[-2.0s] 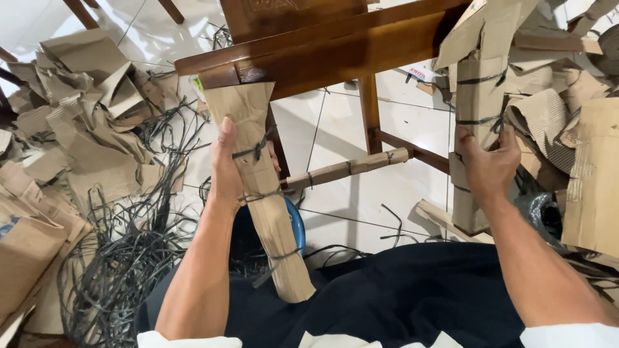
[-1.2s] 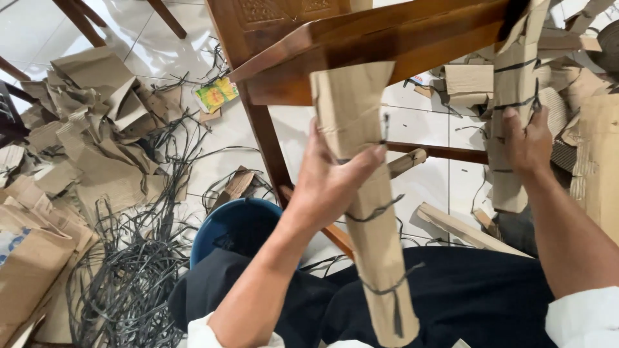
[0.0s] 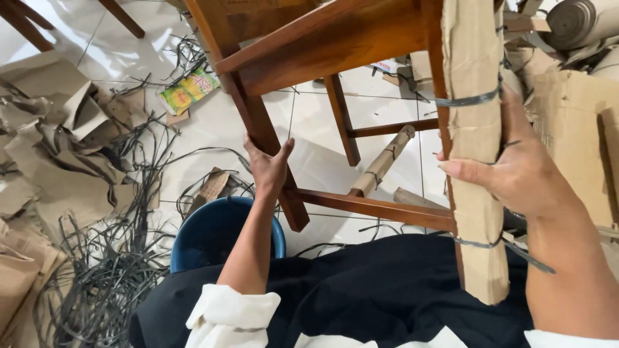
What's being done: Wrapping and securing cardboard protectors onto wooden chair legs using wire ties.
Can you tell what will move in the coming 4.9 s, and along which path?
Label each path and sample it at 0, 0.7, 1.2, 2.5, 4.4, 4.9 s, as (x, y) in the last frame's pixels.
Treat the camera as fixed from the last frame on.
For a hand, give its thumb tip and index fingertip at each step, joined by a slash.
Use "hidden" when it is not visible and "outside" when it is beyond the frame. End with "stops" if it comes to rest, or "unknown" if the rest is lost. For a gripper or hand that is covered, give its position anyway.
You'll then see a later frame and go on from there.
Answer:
wooden chair: (353, 87) (372, 84) (355, 87) (396, 87) (351, 94) (350, 105)
left hand: (290, 139)/(248, 129) (290, 144)/(294, 151) (273, 159)/(275, 162) (316, 149)/(312, 146) (293, 157)/(291, 158) (270, 153)/(286, 159)
right hand: (447, 164)/(474, 80) (474, 111)/(501, 87) (472, 118)/(502, 88) (530, 55)/(547, 86) (494, 62)/(542, 42) (502, 98)/(509, 115)

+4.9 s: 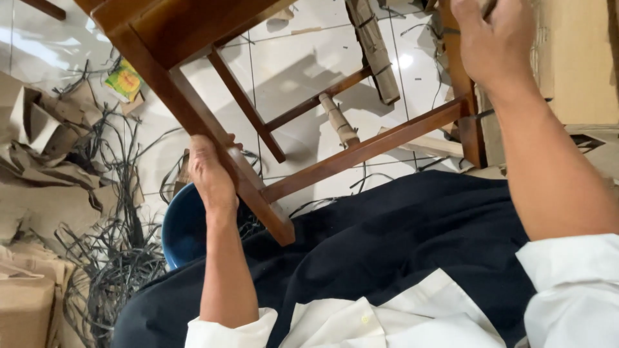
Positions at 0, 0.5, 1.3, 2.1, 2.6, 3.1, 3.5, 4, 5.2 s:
wooden chair: (285, 53) (298, 87) stops
long folded cardboard strip: (429, 146) (429, 146) (429, 146) (429, 146) (429, 146) (429, 146) (429, 146) (538, 116) (399, 118)
short black tie strip: hidden hidden (229, 200) (316, 202) hidden hidden hidden hidden hidden
left hand: (195, 139)/(225, 137) (263, 190)/(261, 200) (210, 200)/(224, 193) (311, 234)/(306, 209) (348, 261)/(343, 244) (368, 287)/(372, 284) (360, 296)/(358, 301) (373, 292)/(371, 292) (348, 221)/(343, 169)
right hand: outside/(475, 21) (444, 98)/(449, 128) (363, 180)/(368, 181) (332, 210)/(329, 207) (410, 136)/(408, 139) unknown

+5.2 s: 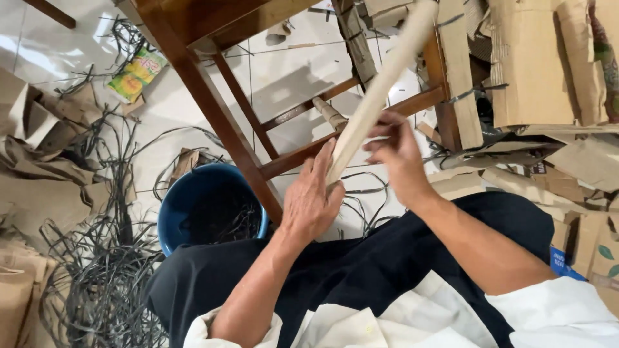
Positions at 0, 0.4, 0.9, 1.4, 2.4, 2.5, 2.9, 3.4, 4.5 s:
long folded cardboard strip: (381, 92) (385, 136) (359, 128) (363, 129) (351, 136) (351, 137) (360, 134) (365, 128) (363, 130)
blue plastic bucket: (213, 215) (213, 215) (213, 215) (213, 215) (213, 215) (213, 215) (213, 215) (214, 215) (255, 212)
left hand: (338, 186)/(334, 141) (369, 180)/(354, 167) (335, 135)/(324, 129) (371, 139)/(366, 113) (381, 122)/(383, 110) (379, 119)/(382, 112) (377, 119)/(385, 113) (374, 121)/(386, 109) (378, 123)/(387, 116)
right hand: (372, 149)/(379, 118) (389, 129)/(391, 118) (381, 138)/(379, 143) (386, 132)/(382, 142) (405, 129)/(401, 97) (407, 131)/(400, 96) (388, 166)/(386, 157) (274, 233)/(284, 224) (299, 214)/(306, 213)

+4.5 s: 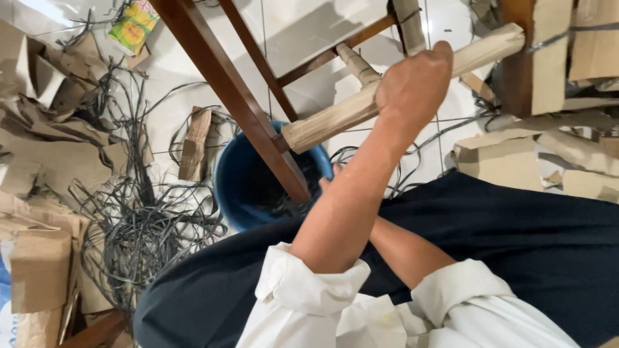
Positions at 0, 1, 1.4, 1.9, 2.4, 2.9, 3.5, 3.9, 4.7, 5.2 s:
long folded cardboard strip: (401, 89) (388, 95) (391, 96) (393, 99) (394, 94) (391, 97) (388, 99) (394, 99) (400, 93) (402, 93)
blue plastic bucket: (273, 180) (425, 139) stops
long black tie strip: hidden hidden hidden hidden hidden hidden hidden (441, 61) (478, 95) (472, 59)
left hand: (423, 81)/(435, 70) (428, 82)/(423, 63) (426, 78)/(426, 71) (441, 94)/(428, 79) (471, 71)/(449, 62) (466, 73)/(441, 62) (437, 94)/(435, 68) (450, 90)/(441, 69) (470, 37)/(469, 41) (477, 40)/(477, 43)
right hand: (320, 182)/(328, 180) (474, 134)/(475, 128) (403, 120)/(402, 118) (413, 105)/(412, 116) (486, 108)/(477, 114) (450, 139)/(442, 139) (427, 89)/(433, 79) (448, 65)/(440, 64) (505, 63)/(491, 68) (477, 71)/(464, 79)

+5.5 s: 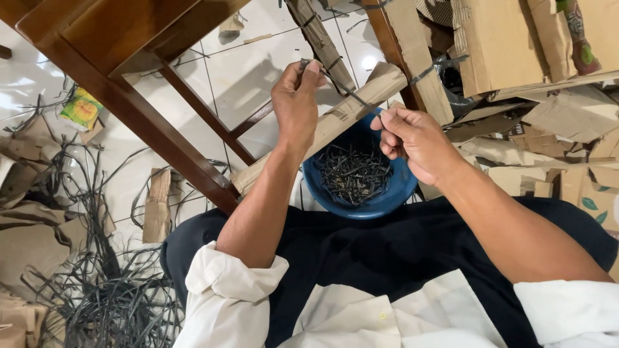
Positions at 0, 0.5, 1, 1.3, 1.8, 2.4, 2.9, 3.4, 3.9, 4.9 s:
long black tie strip: (352, 95) (363, 88) (361, 97) (360, 98) (358, 98) (351, 90) (344, 87) (360, 78) (347, 88) (352, 91)
left hand: (314, 63)/(319, 73) (348, 77)/(353, 85) (356, 71)/(358, 90) (351, 80)/(353, 100) (351, 82)/(349, 88) (343, 79)/(357, 69) (355, 78)/(361, 71) (361, 80)/(364, 81) (352, 71)/(354, 78) (346, 83)/(342, 62)
right hand: (383, 114)/(374, 128) (382, 116)/(375, 126) (381, 119)/(374, 128) (366, 109)/(362, 113) (317, 109)/(315, 115) (358, 92)/(353, 95) (376, 70)/(361, 56) (379, 54)/(373, 60) (355, 91)/(359, 90) (364, 99)/(362, 90)

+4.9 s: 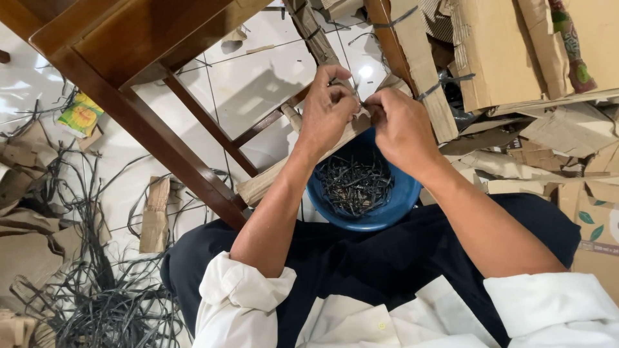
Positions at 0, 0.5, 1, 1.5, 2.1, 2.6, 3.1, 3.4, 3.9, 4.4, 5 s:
long black tie strip: (360, 106) (357, 108) (362, 111) (370, 109) (367, 117) (362, 115) (362, 116) (362, 117) (364, 118) (369, 117) (379, 103)
left hand: (355, 99)/(351, 79) (356, 89)/(349, 77) (355, 86)/(352, 95) (366, 91)/(361, 108) (329, 80)/(335, 98) (320, 70)/(323, 91) (332, 68)/(331, 78) (343, 94)/(314, 69) (363, 102)/(361, 97) (360, 89)/(367, 99) (379, 115)/(382, 117)
right hand: (371, 114)/(369, 105) (370, 110)/(362, 103) (377, 107)/(368, 115) (381, 103)/(375, 110) (395, 129)/(401, 139) (383, 127)/(378, 137) (386, 124)/(381, 137) (384, 126)/(380, 137) (384, 124)/(382, 138) (379, 129)/(380, 137) (399, 81)/(393, 95)

